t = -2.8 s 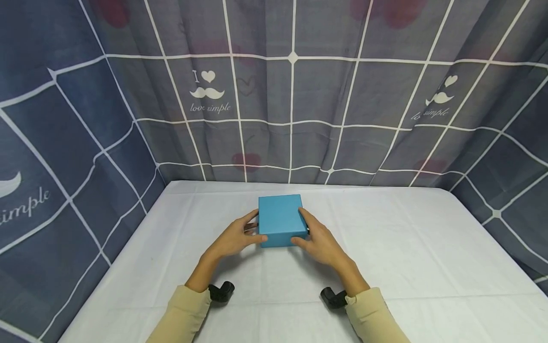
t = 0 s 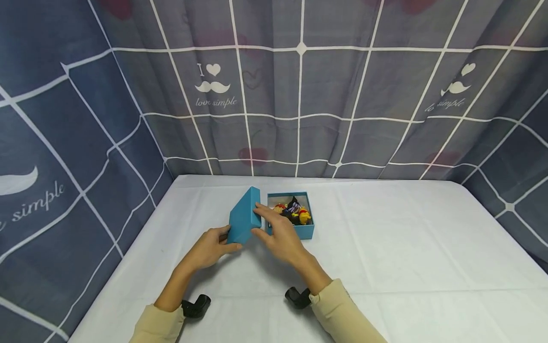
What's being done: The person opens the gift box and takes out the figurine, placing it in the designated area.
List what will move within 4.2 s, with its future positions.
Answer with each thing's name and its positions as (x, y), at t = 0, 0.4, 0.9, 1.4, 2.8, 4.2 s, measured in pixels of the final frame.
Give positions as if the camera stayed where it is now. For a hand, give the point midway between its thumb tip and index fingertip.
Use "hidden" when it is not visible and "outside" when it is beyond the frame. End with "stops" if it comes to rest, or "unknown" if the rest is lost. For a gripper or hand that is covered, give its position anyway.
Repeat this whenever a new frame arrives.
blue gift box lid: (245, 216) (242, 218) (237, 219) (226, 218) (220, 232) (220, 232)
left hand: (232, 236) (229, 234) (227, 213) (213, 209) (246, 214) (275, 214)
right hand: (249, 222) (244, 221) (237, 215) (247, 220) (290, 204) (289, 204)

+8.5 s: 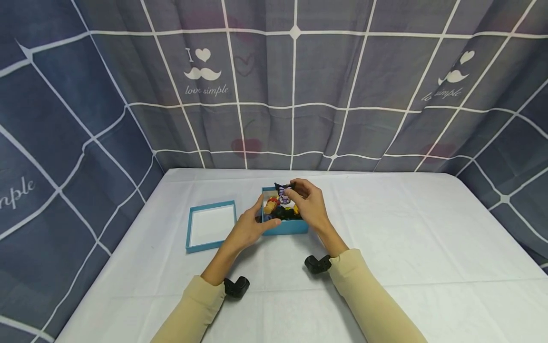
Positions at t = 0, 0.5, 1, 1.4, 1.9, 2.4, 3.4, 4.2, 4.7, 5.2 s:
black and purple Kuromi figurine: (284, 194) (287, 194) (294, 193) (304, 192) (317, 194) (324, 198) (323, 202) stops
right hand: (285, 188) (289, 188) (297, 186) (308, 185) (321, 188) (328, 191) (327, 198) (326, 199) (328, 198) (329, 194)

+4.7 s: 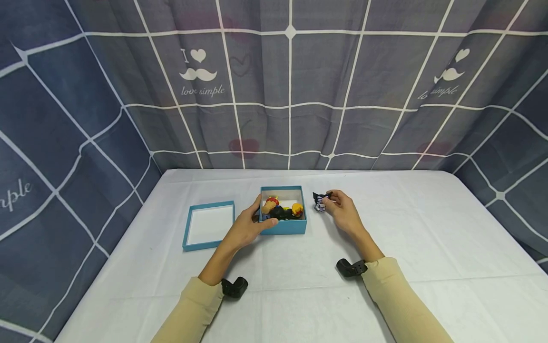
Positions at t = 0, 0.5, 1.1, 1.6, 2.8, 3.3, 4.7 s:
right hand: (325, 197) (326, 193) (322, 184) (302, 186) (267, 194) (266, 196) (268, 192)

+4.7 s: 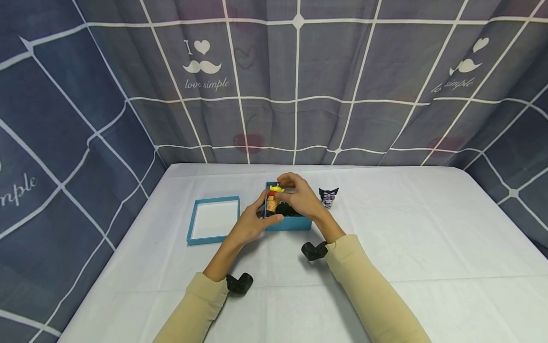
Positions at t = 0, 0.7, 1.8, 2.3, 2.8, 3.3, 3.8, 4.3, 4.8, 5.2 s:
red figurine with yellow-green alien head: (274, 196) (273, 195) (279, 195) (279, 198) (285, 192) (286, 189) (284, 189) stops

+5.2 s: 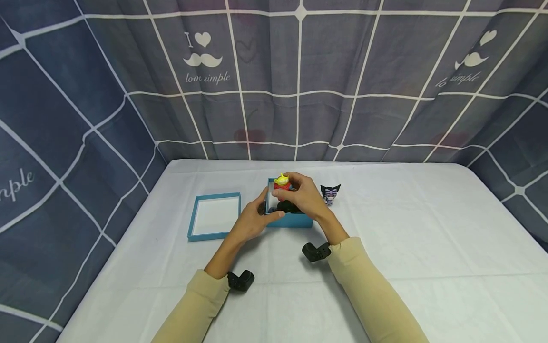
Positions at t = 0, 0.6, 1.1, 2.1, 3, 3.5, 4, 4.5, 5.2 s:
red figurine with yellow-green alien head: (283, 185) (286, 183) (286, 182) (295, 175) (322, 177) (339, 177) (350, 181) (354, 187) (350, 191)
right hand: (273, 187) (277, 184) (276, 184) (285, 175) (312, 177) (330, 177) (342, 180) (347, 187) (345, 190)

